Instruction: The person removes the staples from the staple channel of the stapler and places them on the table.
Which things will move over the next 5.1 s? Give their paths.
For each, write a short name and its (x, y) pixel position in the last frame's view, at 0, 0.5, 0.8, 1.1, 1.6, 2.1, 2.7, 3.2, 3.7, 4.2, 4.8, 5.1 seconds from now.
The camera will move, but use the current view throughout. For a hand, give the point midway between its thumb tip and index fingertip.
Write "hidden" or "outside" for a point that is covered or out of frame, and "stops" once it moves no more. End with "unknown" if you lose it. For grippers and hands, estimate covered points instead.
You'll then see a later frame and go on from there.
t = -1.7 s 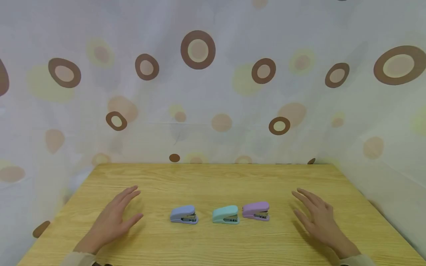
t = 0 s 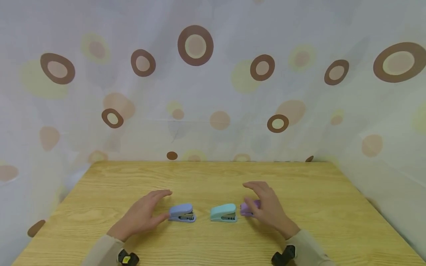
left hand: (178, 200) (182, 202) (183, 203) (185, 203) (188, 202) (193, 203) (193, 206) (192, 206) (192, 207) (193, 207) (184, 203) (177, 203)
right hand: (248, 190) (236, 189) (228, 191) (218, 193) (205, 200) (202, 209) (200, 214) stops

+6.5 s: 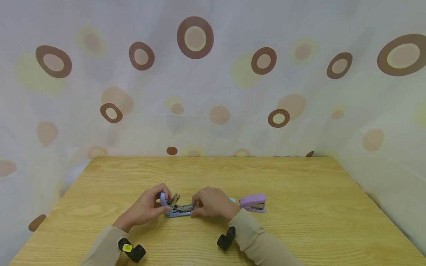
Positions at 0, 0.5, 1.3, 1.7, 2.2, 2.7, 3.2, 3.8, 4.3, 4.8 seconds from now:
left hand: (177, 201) (171, 203) (173, 200) (181, 199) (185, 205) (181, 207) stops

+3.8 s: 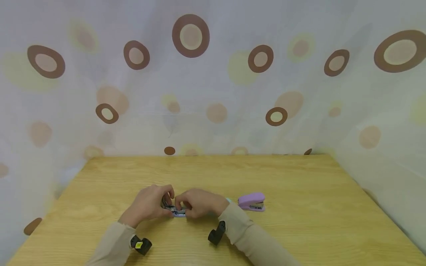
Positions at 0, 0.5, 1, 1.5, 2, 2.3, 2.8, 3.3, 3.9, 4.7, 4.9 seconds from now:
blue stapler: (175, 211) (175, 210) (175, 210) (176, 211) (178, 211) (179, 211) (166, 207) stops
mint green stapler: (227, 203) (227, 203) (227, 203) (227, 203) (227, 203) (227, 203) (227, 203) (227, 203) (227, 203) (230, 211) (228, 210)
left hand: (179, 204) (180, 205) (179, 207) (179, 207) (181, 205) (183, 202) (187, 198) (195, 193) (223, 198) (231, 203) (230, 200)
right hand: (190, 206) (191, 205) (191, 205) (196, 229) (199, 247) (199, 241) (230, 209) (236, 199) (232, 208) stops

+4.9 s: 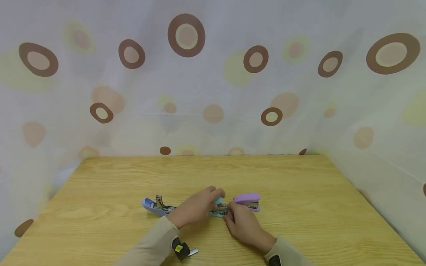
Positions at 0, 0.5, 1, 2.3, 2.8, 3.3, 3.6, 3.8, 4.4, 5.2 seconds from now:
mint green stapler: (219, 209) (213, 209) (212, 210) (207, 210) stops
left hand: (225, 200) (217, 196) (211, 198) (205, 200) stops
right hand: (229, 211) (228, 210) (228, 209) (224, 207) (223, 207) (224, 208) (224, 208) (224, 208) (224, 205) (218, 207)

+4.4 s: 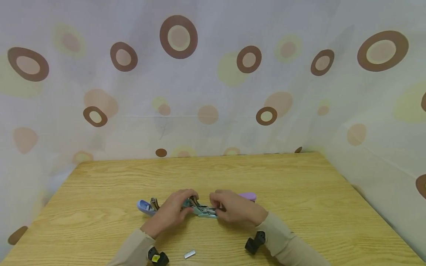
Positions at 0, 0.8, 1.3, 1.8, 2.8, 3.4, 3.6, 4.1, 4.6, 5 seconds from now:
mint green stapler: (202, 211) (201, 211) (199, 210) (203, 211) (202, 212) (202, 211) (189, 205) stops
left hand: (202, 200) (202, 202) (202, 201) (202, 201) (202, 201) (203, 200) (204, 198) (216, 189) (233, 186) (244, 188)
right hand: (221, 206) (215, 208) (211, 226) (215, 238) (212, 243) (222, 219) (227, 210) (246, 196) (257, 189) (258, 191)

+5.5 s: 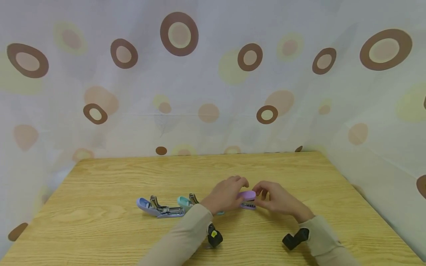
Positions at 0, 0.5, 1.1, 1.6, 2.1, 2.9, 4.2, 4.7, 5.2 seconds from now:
purple stapler: (248, 199) (248, 198) (248, 199) (249, 201) (246, 201) (239, 203) (240, 203) (242, 205) (244, 206)
left hand: (250, 189) (252, 192) (254, 195) (254, 195) (249, 190) (234, 193) (241, 192) (246, 199) (245, 202)

